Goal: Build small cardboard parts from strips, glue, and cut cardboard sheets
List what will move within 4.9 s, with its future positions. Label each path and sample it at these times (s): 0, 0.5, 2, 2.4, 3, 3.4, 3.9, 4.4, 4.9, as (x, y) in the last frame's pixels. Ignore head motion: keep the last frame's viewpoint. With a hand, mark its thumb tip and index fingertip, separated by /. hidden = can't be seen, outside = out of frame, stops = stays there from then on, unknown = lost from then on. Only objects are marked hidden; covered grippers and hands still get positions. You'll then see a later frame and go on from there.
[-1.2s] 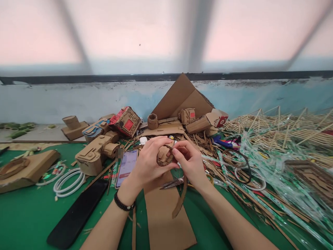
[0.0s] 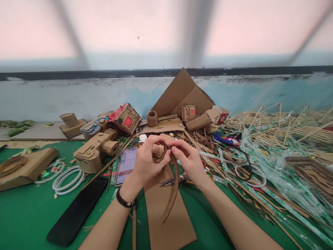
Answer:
curled cardboard strip: (174, 163) (174, 151) (178, 158) (178, 155) (161, 141) (145, 153) (105, 139) (127, 159) (161, 153)
scissors with red and yellow handles: (180, 178) (180, 178) (180, 178) (180, 178) (182, 175) (183, 173) (177, 147) (171, 147) (173, 151)
left hand: (168, 150)/(167, 142) (162, 144)/(158, 138) (166, 147)/(159, 140) (166, 146)/(159, 140) (149, 133)/(143, 132) (142, 130)/(138, 131) (136, 129)/(137, 132) (141, 131)/(141, 130) (145, 133)/(143, 131)
right hand: (172, 147)/(167, 147) (184, 138)/(178, 137) (174, 148)/(166, 146) (177, 147)/(169, 142) unknown

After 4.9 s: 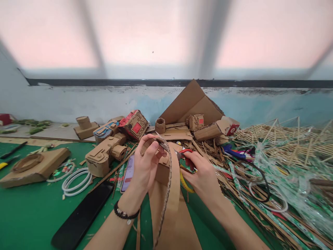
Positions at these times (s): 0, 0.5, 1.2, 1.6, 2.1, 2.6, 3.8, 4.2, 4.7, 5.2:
curled cardboard strip: (172, 163) (176, 165) (177, 165) (172, 168) (166, 167) (170, 162) (182, 150) (164, 147) (167, 147) (176, 154)
scissors with red and yellow handles: (182, 161) (184, 162) (185, 164) (182, 167) (180, 166) (182, 168) (174, 157) (182, 157) (204, 165) (206, 172)
left hand: (158, 141)/(155, 139) (159, 144)/(156, 141) (161, 143)/(156, 140) (161, 142)/(158, 140) (160, 142)/(157, 140) (163, 142)/(157, 140) (163, 142)/(159, 140) (163, 142)/(159, 141) (164, 144)/(166, 141) (175, 150)/(178, 147)
right hand: (180, 165)/(180, 157) (179, 166)/(179, 162) (181, 169)/(178, 168) (182, 169)/(179, 168) (181, 169)/(180, 171) (181, 169)/(179, 171) (179, 170)/(179, 171) (184, 165)/(185, 166) (205, 163)/(210, 165) (199, 155)/(195, 146)

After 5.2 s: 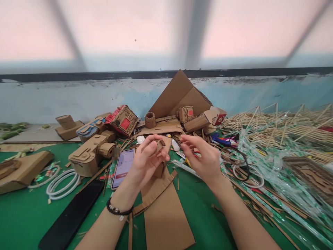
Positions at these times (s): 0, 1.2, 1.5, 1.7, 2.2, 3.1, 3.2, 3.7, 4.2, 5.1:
curled cardboard strip: (160, 147) (172, 149) (176, 148) (174, 148) (170, 168) (155, 154) (155, 155) (156, 157) (155, 157) (152, 156)
left hand: (158, 142)/(163, 139) (169, 150)/(170, 138) (173, 153)/(175, 144) (171, 151)/(175, 144) (173, 152)/(177, 147) (158, 138)/(165, 141) (160, 139)/(164, 142) (164, 142)/(160, 145) (163, 142)/(163, 140) (153, 136)/(156, 144)
right hand: (184, 145)/(180, 137) (179, 153)/(179, 148) (181, 151)/(180, 143) (181, 149)/(178, 141) (180, 150)/(180, 152) (178, 153)/(179, 158) (179, 153)/(180, 159) (179, 154)/(181, 160) (179, 154)/(180, 159) (178, 154)/(179, 158)

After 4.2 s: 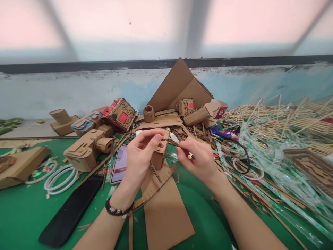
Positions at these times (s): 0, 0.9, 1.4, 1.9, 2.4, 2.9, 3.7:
curled cardboard strip: (154, 151) (150, 151) (150, 152) (154, 155) (162, 168) (164, 168) (165, 171)
left hand: (162, 135)/(161, 134) (151, 129)/(155, 138) (154, 131)/(151, 140) (160, 133)/(163, 140) (171, 141)/(173, 144) (174, 143)/(175, 149) (178, 147)/(180, 150)
right hand: (178, 148)/(180, 153) (178, 148)/(179, 152) (179, 148)/(178, 152) (176, 147)/(177, 153) (178, 144)/(174, 141) (179, 145)/(173, 146) (182, 145)/(181, 150)

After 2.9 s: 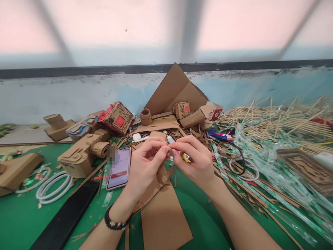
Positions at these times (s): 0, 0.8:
right hand: (175, 149)/(169, 149) (178, 149)/(177, 154)

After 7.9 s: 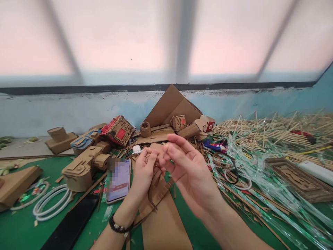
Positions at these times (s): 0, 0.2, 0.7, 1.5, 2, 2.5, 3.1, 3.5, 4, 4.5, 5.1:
curled cardboard strip: (152, 186) (151, 186) (153, 184) (147, 181) (154, 185) (222, 158) (158, 185) (155, 178) (154, 174) (153, 170) (150, 173)
scissors with red and yellow handles: (188, 162) (188, 162) (188, 162) (188, 162) (188, 162) (188, 162) (188, 162) (183, 164) (183, 165) (185, 152) (188, 144)
right hand: (168, 147)/(169, 138) (180, 141)/(179, 135) (184, 145)/(182, 150) (168, 159)/(164, 165) (169, 162)/(169, 163) (197, 140)/(199, 149) (188, 160)/(192, 163) (189, 164)/(190, 159) (188, 164)/(187, 157) (186, 151)/(188, 149) (182, 148)/(186, 152)

